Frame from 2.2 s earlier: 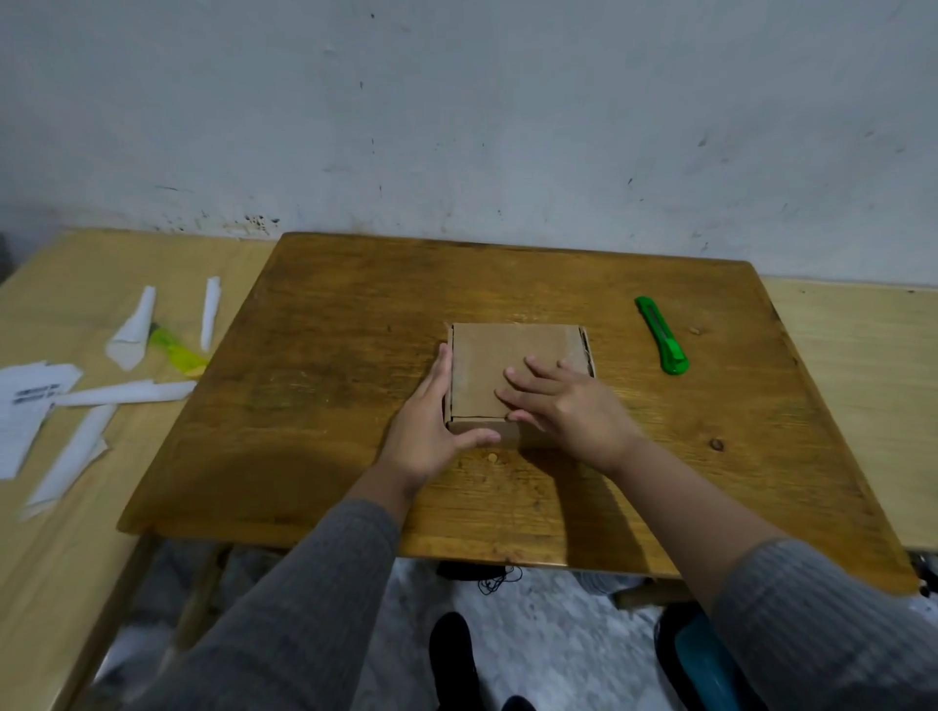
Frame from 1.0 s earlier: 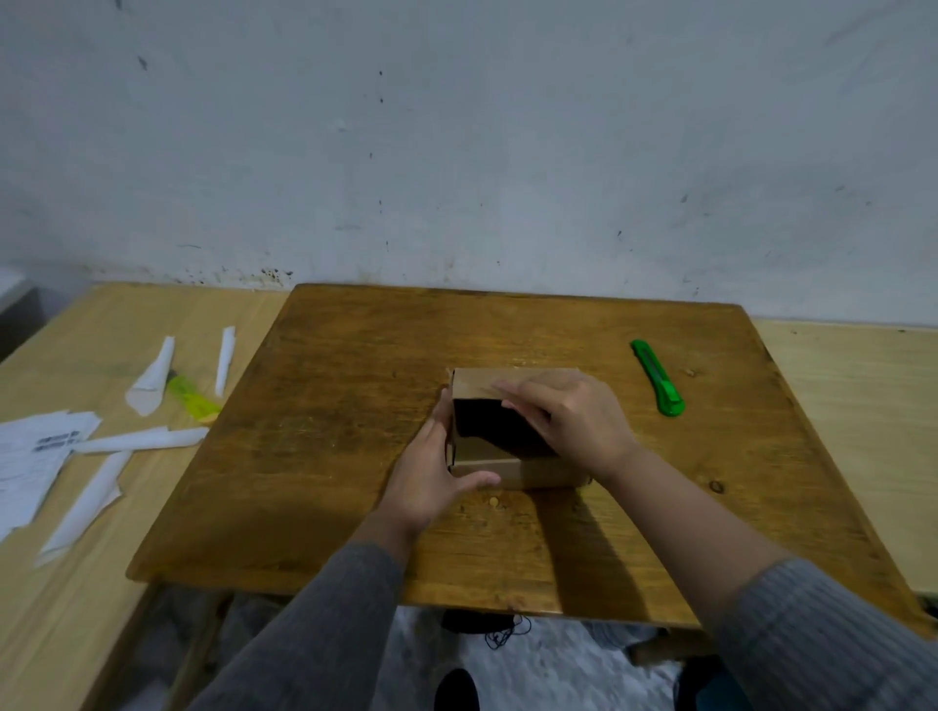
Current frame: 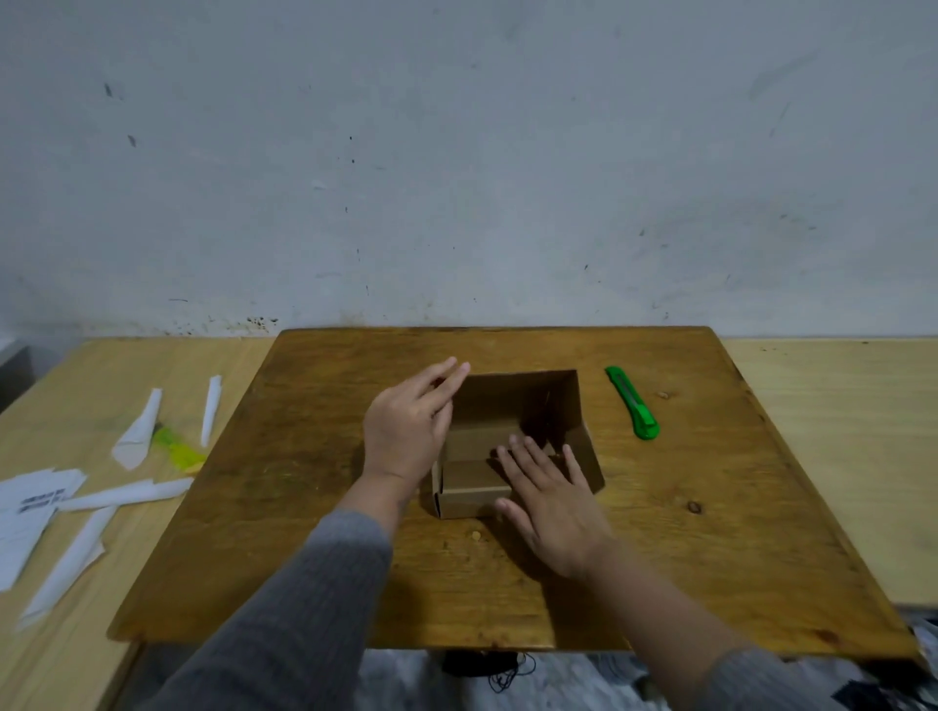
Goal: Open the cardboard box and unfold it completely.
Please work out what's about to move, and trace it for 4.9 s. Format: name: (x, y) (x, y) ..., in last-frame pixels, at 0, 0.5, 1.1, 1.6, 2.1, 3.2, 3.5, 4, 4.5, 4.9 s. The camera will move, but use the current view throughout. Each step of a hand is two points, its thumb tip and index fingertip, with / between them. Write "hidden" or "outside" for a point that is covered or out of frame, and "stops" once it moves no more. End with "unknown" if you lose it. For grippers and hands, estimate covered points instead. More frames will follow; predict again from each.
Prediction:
brown cardboard box: (506, 452) (499, 434) (495, 428) (493, 434) (495, 422) (497, 432) (496, 434) (507, 440) (493, 446) (502, 459)
left hand: (449, 396)/(466, 362) (471, 351)/(454, 291) (456, 364)/(464, 296) (468, 444)/(458, 385) (459, 454)/(441, 406) (435, 446)/(438, 411) (434, 448)/(438, 413) (459, 453)/(457, 414) (461, 473)/(445, 431) (509, 510)/(496, 464)
right hand: (498, 494)/(499, 442) (504, 487)/(502, 446) (480, 458)/(483, 451) (519, 428)/(525, 378) (468, 440)/(478, 379) (474, 466)/(479, 456) (495, 447)/(486, 437) (521, 462)/(528, 482) (530, 479)/(528, 473) (546, 486)/(561, 467)

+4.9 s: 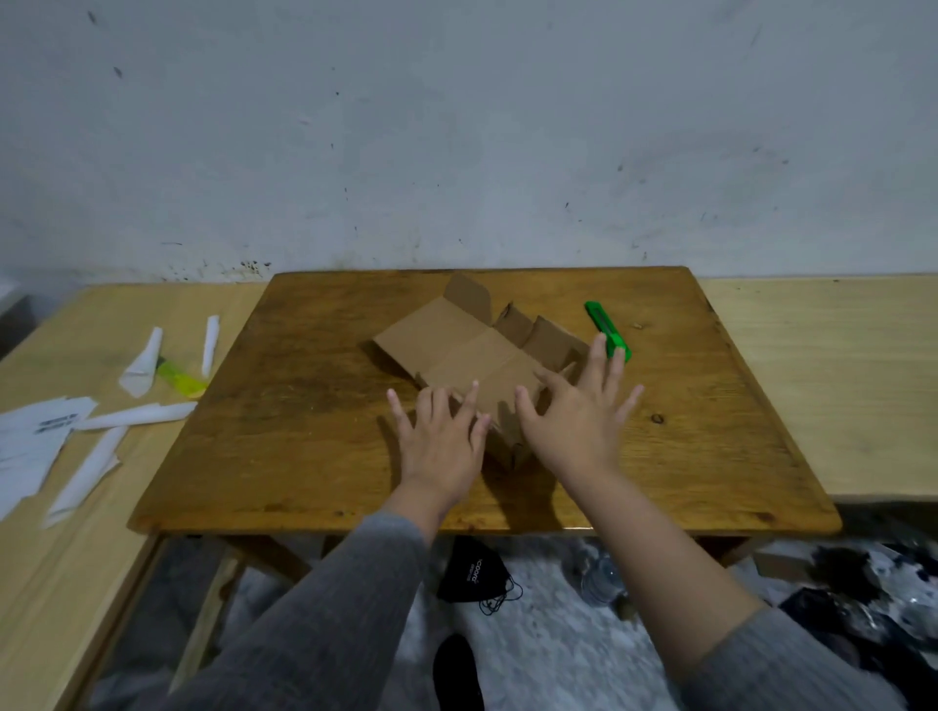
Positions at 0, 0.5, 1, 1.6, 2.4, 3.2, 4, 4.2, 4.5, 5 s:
brown cardboard box: (478, 367) (491, 381) (511, 380) (503, 380) (451, 388) (467, 369) (476, 376) stops
left hand: (484, 412)/(474, 376) (545, 441)/(559, 391) (538, 440)/(553, 393) (517, 416)/(517, 373) (444, 440)/(398, 405) (404, 389)/(368, 362) (469, 397)/(453, 361) (482, 408)/(463, 379) (476, 404)/(464, 380) (458, 404)/(461, 379)
right hand: (515, 384)/(531, 374) (606, 380)/(621, 335) (641, 425)/(663, 390) (557, 466)/(583, 415) (469, 451)/(460, 424) (518, 401)/(566, 358) (549, 354)/(565, 341) (536, 352)/(521, 351) (508, 364)/(516, 356) (479, 410)/(490, 375)

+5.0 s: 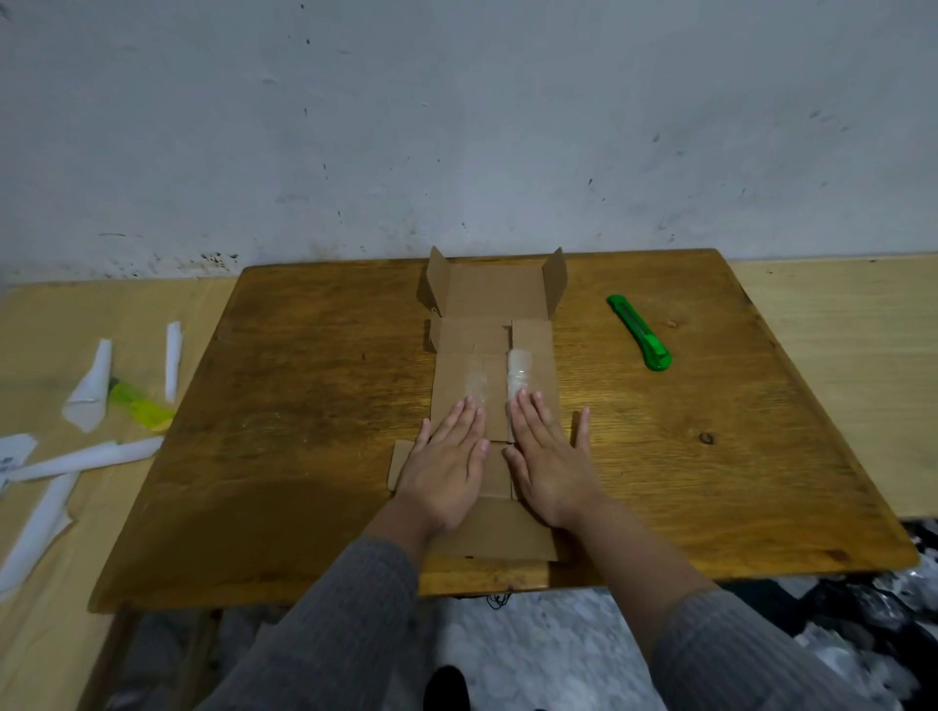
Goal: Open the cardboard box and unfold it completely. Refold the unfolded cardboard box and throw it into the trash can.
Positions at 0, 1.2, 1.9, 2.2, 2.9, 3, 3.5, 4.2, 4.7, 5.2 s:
brown cardboard box: (494, 399) (490, 399) (504, 402) (506, 395) (513, 368) (512, 367) (514, 368) (509, 366) (517, 365) (533, 351)
left hand: (483, 434)/(482, 399) (434, 576)/(463, 438) (431, 510)/(459, 430) (448, 503)/(459, 428) (458, 421)/(425, 355) (458, 419)/(446, 360) (494, 423)/(468, 369) (515, 416)/(441, 336) (513, 393)/(474, 336) (524, 368)/(489, 324)
right hand: (509, 443)/(515, 395) (502, 446)/(521, 390) (558, 487)/(542, 467) (552, 528)/(540, 465) (559, 452)/(586, 393) (557, 457)/(563, 394) (536, 430)/(549, 394) (540, 416)/(540, 385) (539, 422)/(542, 368) (598, 294)/(619, 275)

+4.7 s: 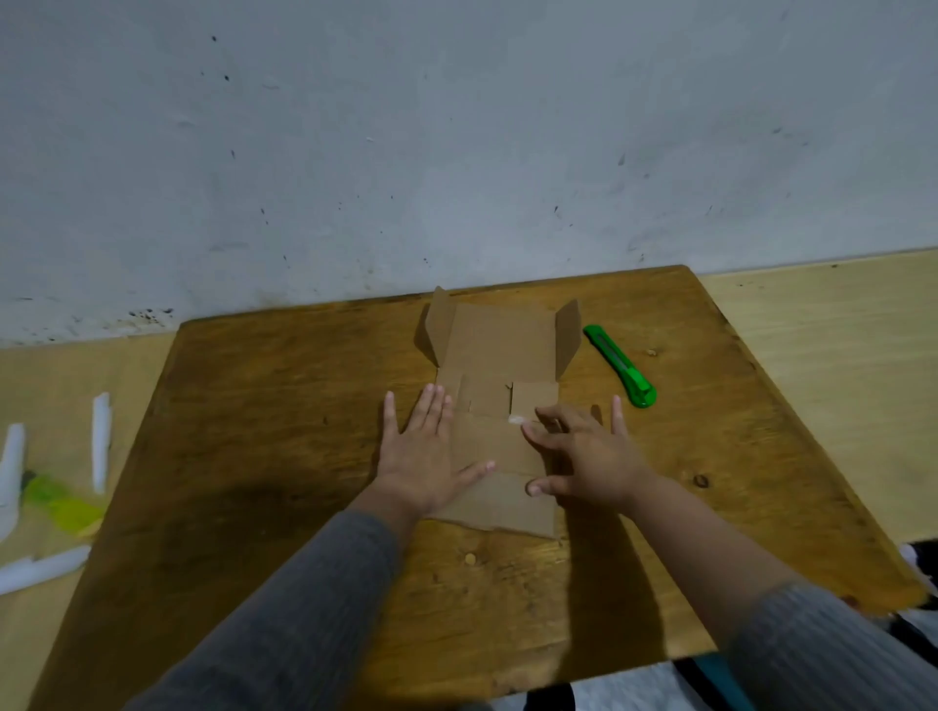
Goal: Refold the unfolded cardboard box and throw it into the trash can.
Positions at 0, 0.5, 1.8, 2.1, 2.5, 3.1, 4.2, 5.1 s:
brown cardboard box: (497, 418) (512, 400) (516, 378) (503, 382) (504, 386) (490, 397) (500, 392) (522, 385)
left hand: (495, 452)/(446, 388) (504, 421)/(462, 371) (501, 397)/(475, 347) (499, 395)/(477, 350) (493, 388)/(472, 348) (498, 433)/(418, 400) (465, 409)/(433, 373) (485, 382)/(452, 357)
right hand: (526, 483)/(523, 417) (576, 335)/(596, 311) (617, 310)/(606, 291) (585, 321)/(577, 302) (590, 325)/(560, 328) (573, 344)/(582, 307) (553, 335)/(541, 337) (548, 318)/(538, 302)

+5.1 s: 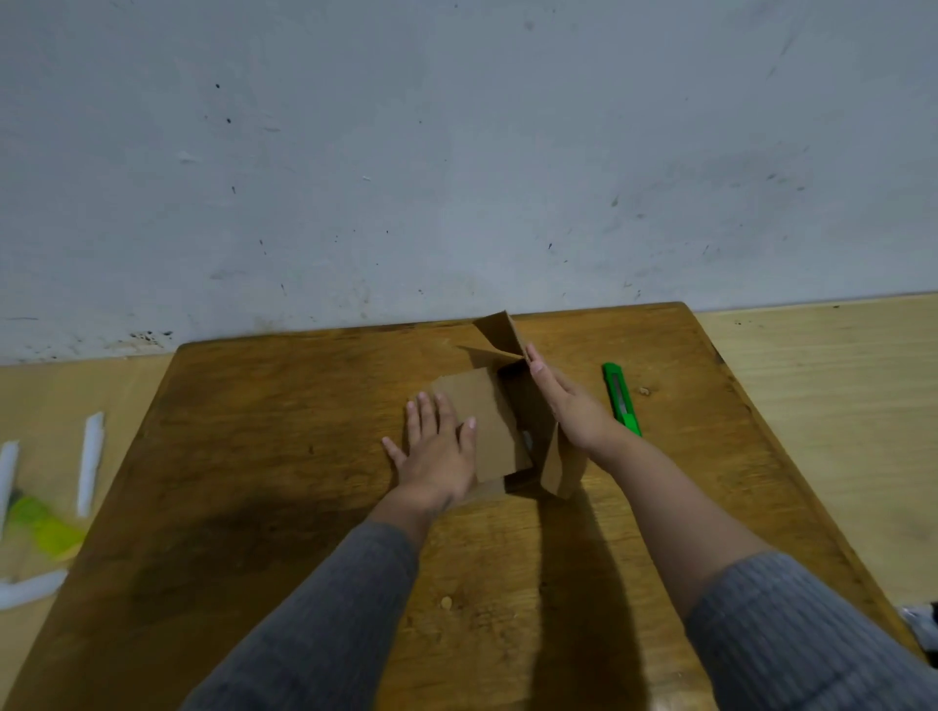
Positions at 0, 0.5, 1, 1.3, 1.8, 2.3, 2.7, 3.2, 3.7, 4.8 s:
brown cardboard box: (507, 422) (505, 424) (509, 422) (507, 424) (506, 424) (502, 427) (499, 423) (509, 416) (508, 436) outside
left hand: (470, 418)/(440, 390) (517, 465)/(511, 409) (544, 502)/(537, 440) (553, 482)/(529, 434) (484, 438)/(458, 413) (486, 453)/(451, 416) (495, 444)/(466, 392) (511, 427)/(473, 382) (499, 451)/(457, 390) outside
right hand: (532, 358)/(525, 340) (565, 366)/(561, 369) (582, 406)/(580, 362) (568, 415)/(567, 375) (529, 443)/(530, 416) (523, 437)/(531, 391) (524, 399)/(528, 357) (534, 396)/(539, 358) (539, 418)/(550, 375) outside

